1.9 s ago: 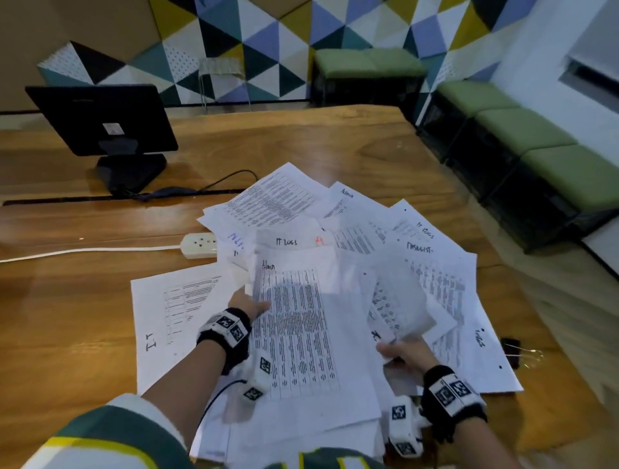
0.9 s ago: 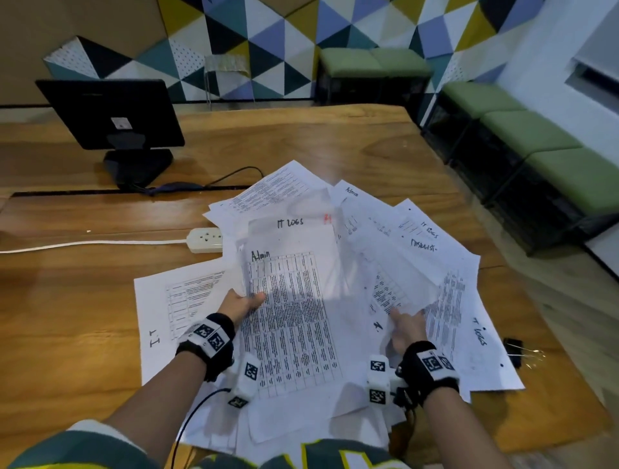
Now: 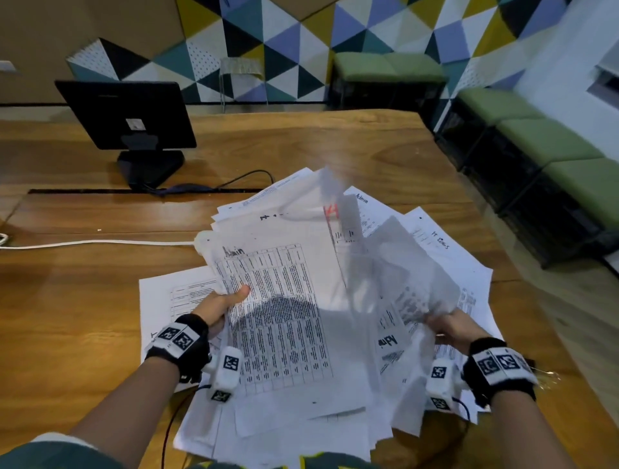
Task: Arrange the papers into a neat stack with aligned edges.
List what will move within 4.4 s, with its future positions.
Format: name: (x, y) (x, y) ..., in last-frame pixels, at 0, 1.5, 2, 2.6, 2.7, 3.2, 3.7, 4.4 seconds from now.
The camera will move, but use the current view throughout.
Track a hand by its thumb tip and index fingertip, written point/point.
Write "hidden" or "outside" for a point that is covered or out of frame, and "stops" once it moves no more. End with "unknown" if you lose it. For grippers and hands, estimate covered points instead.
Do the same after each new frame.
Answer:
stack of printed papers: (295, 319) (310, 331) (314, 345) (330, 336) (333, 327) (392, 326) (394, 329) (403, 328)
bunch of papers headed Task List: (174, 300) (174, 300) (174, 300) (174, 300) (174, 300) (247, 373) (243, 384) (241, 363)
left hand: (261, 283)/(241, 292) (281, 290)/(251, 290) (282, 300)/(267, 292) (316, 288)/(293, 284) (313, 275)/(297, 278) (273, 332)/(266, 306) (285, 349)/(282, 315) (236, 314)/(228, 294)
right hand: (423, 322)/(416, 318) (379, 314)/(387, 312) (388, 295)/(395, 310) (364, 336)/(381, 325) (370, 332)/(387, 324) (440, 334)/(461, 339) (443, 334)/(467, 340) (456, 353)/(475, 358)

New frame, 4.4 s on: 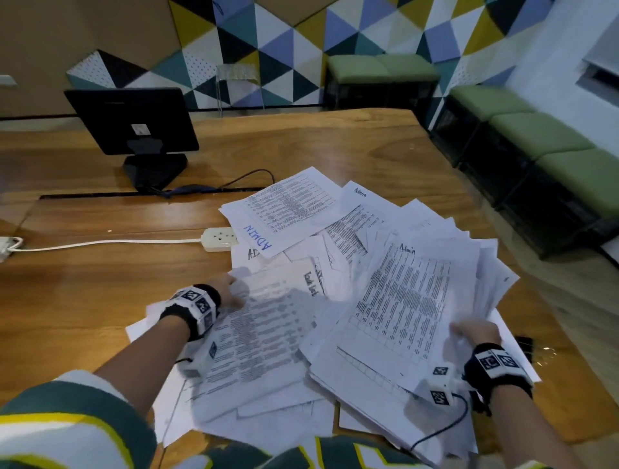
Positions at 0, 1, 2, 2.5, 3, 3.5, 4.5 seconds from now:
stack of printed papers: (404, 314) (394, 319) (361, 318) (367, 326) (360, 332) (366, 322) (372, 290)
bunch of papers headed Task List: (256, 334) (272, 323) (173, 328) (266, 227) (358, 310) hidden hidden
sheets marked ADMIN in blue: (288, 208) (288, 208) (288, 208) (288, 208) (288, 208) (291, 200) (249, 224)
left hand: (244, 304)/(236, 286) (256, 322)/(222, 309) (135, 301)/(121, 305) (225, 228)/(224, 215) (337, 292)/(316, 283) (280, 256)/(251, 242) (312, 260)/(297, 267)
right hand: (456, 334)/(475, 339) (449, 331)/(454, 349) (409, 332)/(429, 328) (416, 339)/(446, 317) (423, 325)/(433, 327) (404, 337)/(427, 331) (419, 299)/(424, 296)

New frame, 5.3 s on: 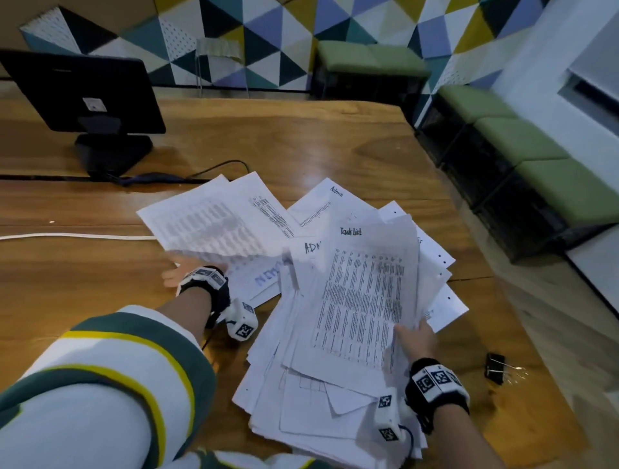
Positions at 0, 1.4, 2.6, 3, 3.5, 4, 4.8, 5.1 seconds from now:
stack of printed papers: (353, 314) (330, 313) (369, 291) (347, 277) (338, 270) (333, 313) (338, 306) (332, 275)
sheets marked ADMIN in blue: (218, 235) (322, 293) hidden hidden hidden hidden hidden hidden
left hand: (228, 269)/(172, 263) (292, 314)/(278, 281) (256, 290)/(254, 258) (251, 296)/(261, 283) (303, 273)/(260, 270) (284, 275)/(271, 281) (299, 304)/(295, 297) (308, 240)/(287, 232)
right hand: (394, 328)/(405, 320) (400, 331)/(399, 324) (411, 321)/(419, 333) (395, 286)/(404, 289) (389, 280)/(395, 280) (382, 333)/(381, 336) (373, 327)/(377, 322) (377, 280)/(384, 263)

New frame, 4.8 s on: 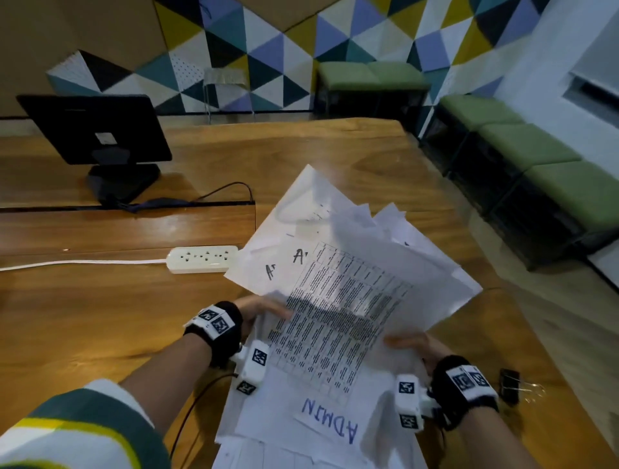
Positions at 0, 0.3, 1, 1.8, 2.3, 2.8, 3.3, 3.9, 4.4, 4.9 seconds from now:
stack of printed papers: (339, 324) (330, 293) (317, 285) (345, 260) (329, 267) (318, 251) (314, 271) (323, 244) (331, 247) (329, 252)
left hand: (297, 324)/(295, 316) (303, 259)/(285, 251) (251, 269)/(243, 274) (238, 324)/(240, 241) (202, 278)/(216, 204) (172, 166)/(188, 149) (199, 138)/(222, 127) (195, 378)/(207, 293) (272, 269)/(266, 236) (266, 244)/(259, 227)
right hand: (375, 345)/(379, 339) (376, 296)/(383, 278) (396, 328)/(386, 286) (468, 323)/(439, 278) (463, 326)/(434, 294) (383, 305)/(407, 259) (385, 298)/(409, 261) (389, 277)/(412, 245) (412, 295)/(413, 251) (433, 291)/(427, 301)

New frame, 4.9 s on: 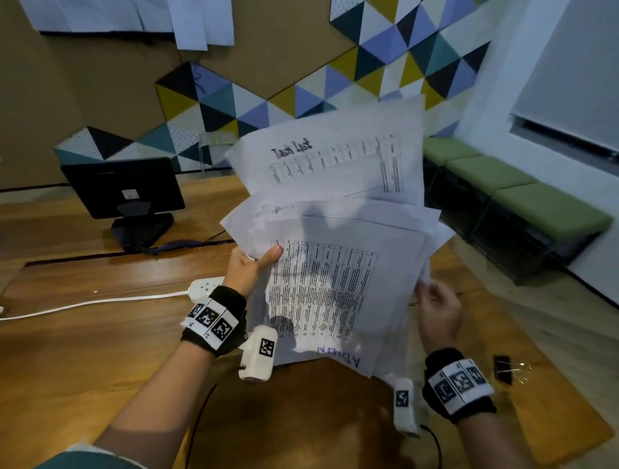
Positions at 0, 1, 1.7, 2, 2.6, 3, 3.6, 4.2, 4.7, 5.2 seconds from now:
stack of printed papers: (334, 256) (337, 271) (338, 293) (338, 293) (350, 270) (347, 280) (352, 286) (373, 312) (368, 295) (372, 297)
left hand: (288, 250)/(279, 241) (283, 271)/(278, 249) (235, 239)/(260, 208) (277, 244)/(277, 207) (300, 282)/(295, 255) (309, 285)/(291, 242) (312, 281)/(304, 258) (345, 338)/(311, 277) (306, 324)/(284, 298) (313, 248)/(305, 250)
right hand: (418, 281)/(415, 289) (368, 284)/(378, 256) (394, 310)/(390, 271) (391, 295)/(388, 271) (383, 285)/(393, 270) (431, 252)/(455, 245) (429, 235)/(422, 241) (438, 293)/(441, 270) (417, 283)/(411, 275) (420, 292)/(417, 278)

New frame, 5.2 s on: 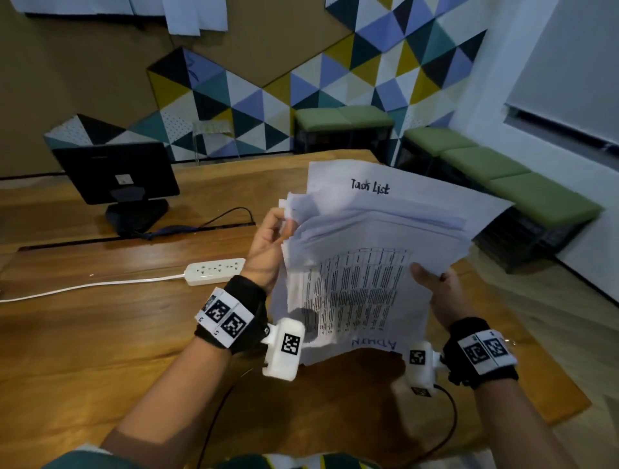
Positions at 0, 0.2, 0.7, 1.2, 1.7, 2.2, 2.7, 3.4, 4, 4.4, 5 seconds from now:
stack of printed papers: (363, 271) (365, 262) (362, 259) (358, 260) (357, 266) (366, 270) (363, 264) (362, 276) (353, 287) (358, 273) (360, 259)
left hand: (306, 224)/(298, 224) (307, 226)/(283, 210) (322, 238)/(310, 221) (299, 195)/(291, 202) (306, 182)/(298, 191) (347, 309)/(291, 201) (323, 245)/(319, 211) (332, 254)/(322, 230) (327, 259)/(316, 237) (328, 223)/(309, 201) (341, 209)/(328, 192)
right hand: (409, 267)/(407, 255) (417, 260)/(408, 251) (400, 261)/(411, 242) (403, 260)/(406, 246) (396, 268)/(408, 256) (400, 269)/(405, 260) (399, 252)/(405, 248) (445, 198)/(449, 216) (393, 276)/(399, 262) (397, 267)/(400, 251) (389, 258)/(394, 249)

